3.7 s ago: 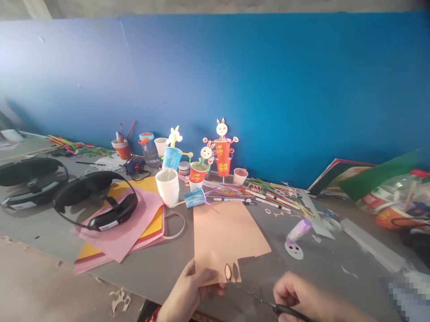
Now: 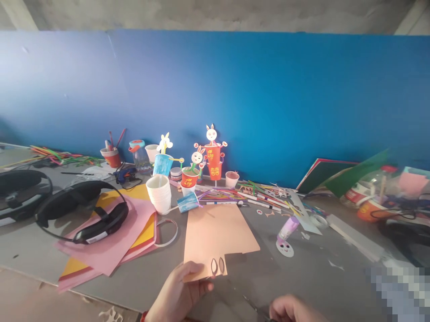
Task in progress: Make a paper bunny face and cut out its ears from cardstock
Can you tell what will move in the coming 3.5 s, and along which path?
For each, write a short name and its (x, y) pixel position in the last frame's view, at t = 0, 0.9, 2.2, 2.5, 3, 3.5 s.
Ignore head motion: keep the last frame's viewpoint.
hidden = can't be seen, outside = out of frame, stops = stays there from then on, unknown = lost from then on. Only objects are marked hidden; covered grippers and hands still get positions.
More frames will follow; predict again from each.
black scissors: hidden (263, 295) (257, 290) stops

